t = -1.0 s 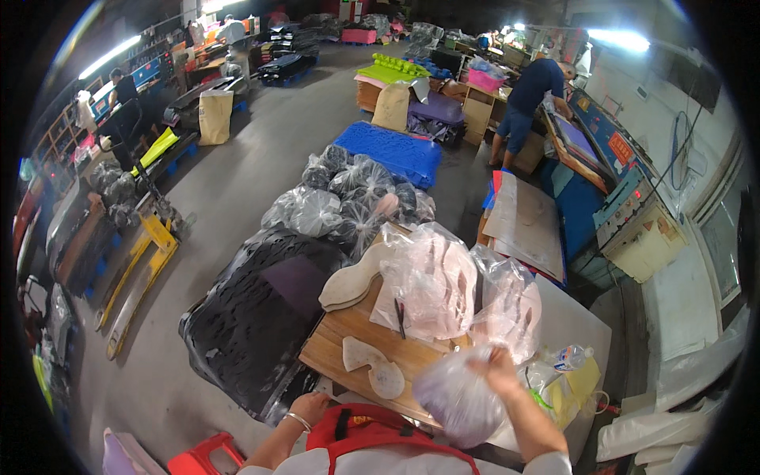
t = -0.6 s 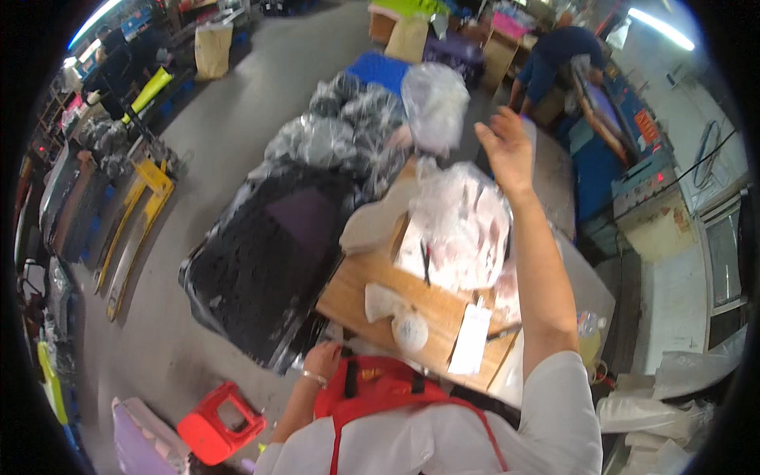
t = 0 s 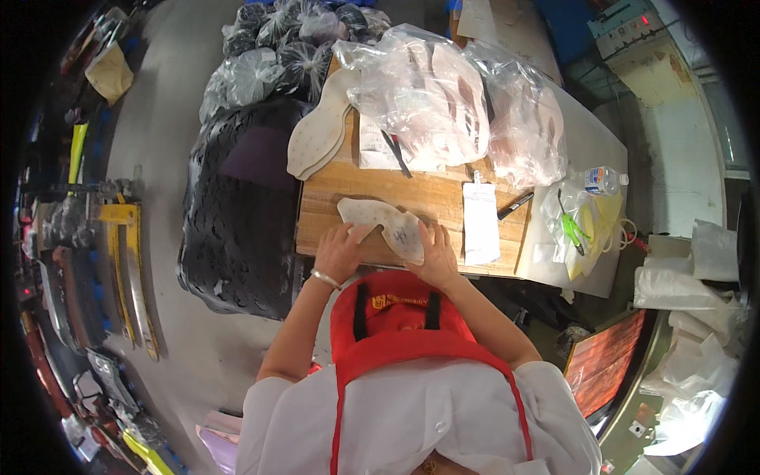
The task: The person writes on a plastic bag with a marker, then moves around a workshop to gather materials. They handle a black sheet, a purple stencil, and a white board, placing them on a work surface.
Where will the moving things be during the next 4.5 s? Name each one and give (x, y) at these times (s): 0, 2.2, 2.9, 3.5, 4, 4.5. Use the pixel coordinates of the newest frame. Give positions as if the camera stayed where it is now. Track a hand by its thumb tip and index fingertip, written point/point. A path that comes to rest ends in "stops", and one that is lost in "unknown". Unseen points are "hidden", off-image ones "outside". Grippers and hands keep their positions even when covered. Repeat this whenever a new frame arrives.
white curved pattern piece: (384, 223) hidden hidden (355, 235) stops
metal cutting die: hidden hidden outside outside (444, 383) (361, 240)
left hand: (360, 254)/(364, 228) (345, 253)/(340, 246) (465, 373)/(460, 371) (417, 399)/(416, 394) (326, 392)/(326, 388) (347, 448)/(350, 449)
right hand: (411, 262)/(422, 223) (366, 404)/(378, 397) outside outside (449, 396)/(457, 380) (365, 239)/(385, 233)

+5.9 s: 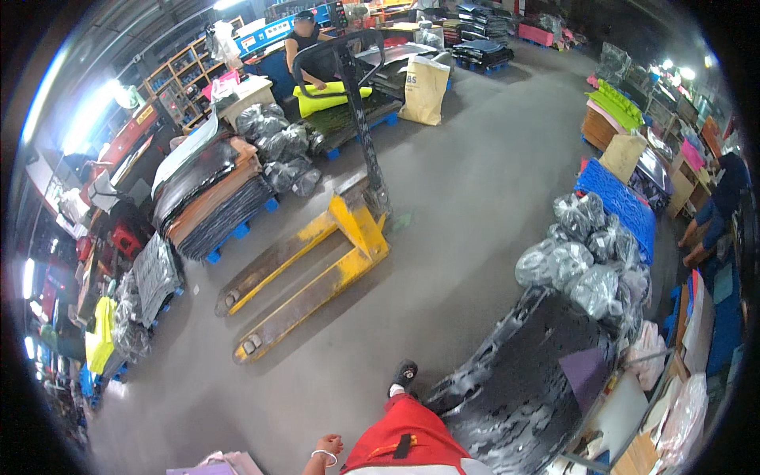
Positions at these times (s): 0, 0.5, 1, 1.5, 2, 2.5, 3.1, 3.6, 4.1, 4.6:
left hand: (338, 436)/(340, 436) (350, 328)/(348, 331) (434, 180)/(434, 184) (450, 167)/(446, 170) (473, 94)/(474, 97) (478, 96)/(475, 98) (498, 67)/(498, 69) (505, 57)/(505, 59) (507, 39)/(506, 39) (489, 18)/(487, 17)
right hand: (466, 439)/(463, 444) (500, 331)/(494, 334) (519, 231)/(518, 233) (551, 128)/(551, 130) (537, 108)/(537, 111) (534, 81)/(534, 84) (535, 68)/(537, 71) (539, 58)/(539, 61) (536, 44)/(537, 46) (518, 28)/(518, 29)

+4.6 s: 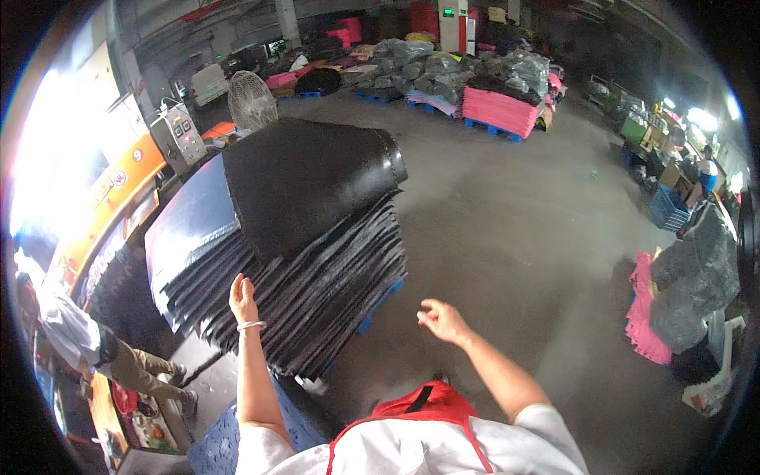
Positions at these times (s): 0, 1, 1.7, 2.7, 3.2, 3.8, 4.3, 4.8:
folded black sheet: (311, 178) (306, 168) (447, 453) hidden hidden hidden hidden hidden
left hand: (245, 282)/(242, 274) (268, 244)/(272, 245) outside unknown
right hand: (419, 315)/(423, 303) (406, 151)/(397, 158) (368, 214)/(356, 225) outside unknown

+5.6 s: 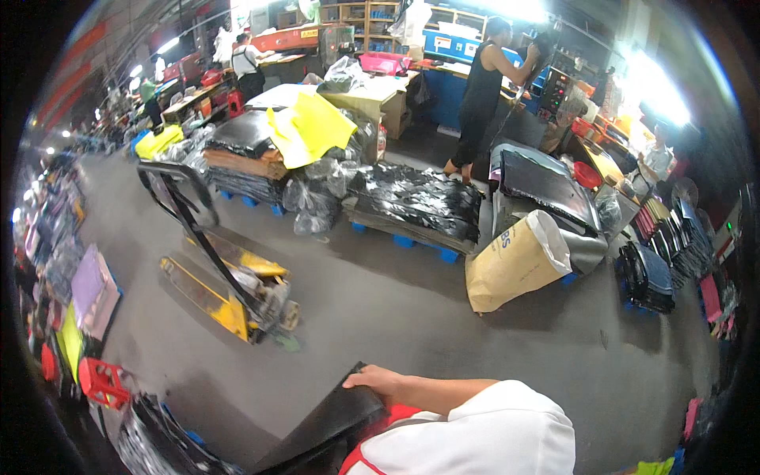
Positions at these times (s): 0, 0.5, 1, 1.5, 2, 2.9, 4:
folded black sheet: (323, 427) (139, 373) (80, 322) (66, 292) (51, 290) (40, 304) (93, 352)
left hand: outside (127, 462)/(130, 460) (71, 379)/(74, 378) (54, 336)/(56, 334) (45, 331)/(46, 328) unknown
right hand: (345, 380)/(345, 388) (181, 307)/(182, 317) (113, 253)/(113, 261) (95, 232)/(94, 237) (67, 228)/(67, 232) (48, 262)/(48, 265) (39, 297)/(41, 301)

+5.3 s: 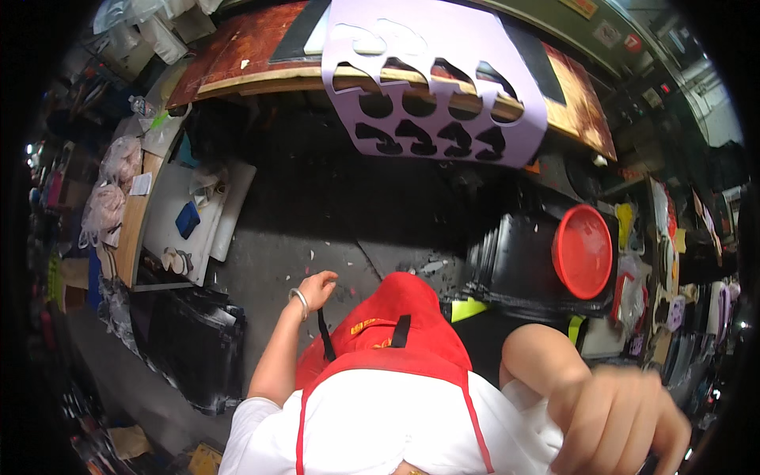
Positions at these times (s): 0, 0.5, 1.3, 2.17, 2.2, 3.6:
purple sheet with cutouts: (433, 81) (423, 71) (308, 258) outside outside (584, 402)
left hand: (333, 283)/(335, 274) (330, 106)/(319, 115) (271, 371)/(235, 344) outside outside (663, 272)/(659, 273)
right hand: (638, 474)/outside (538, 149)/(542, 158) (454, 89)/(463, 71) outside outside outside

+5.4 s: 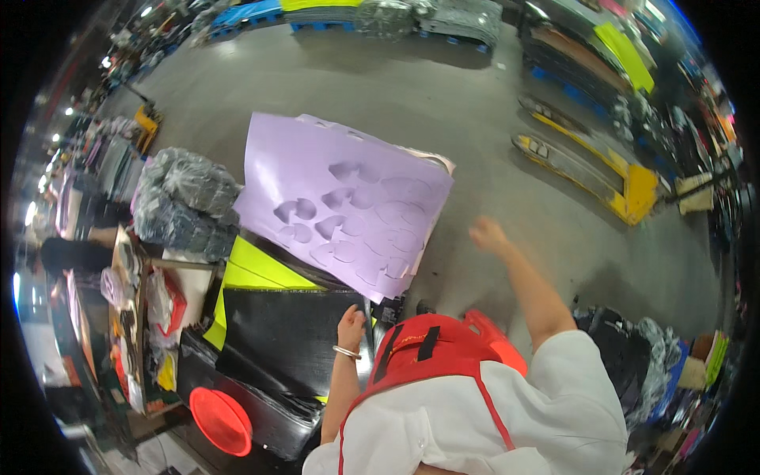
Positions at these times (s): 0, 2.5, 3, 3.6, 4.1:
right hand: (470, 235)/(476, 226) (540, 276)/(538, 278) (557, 223)/(555, 225) (572, 146)/(571, 149) (560, 155)/(557, 155)

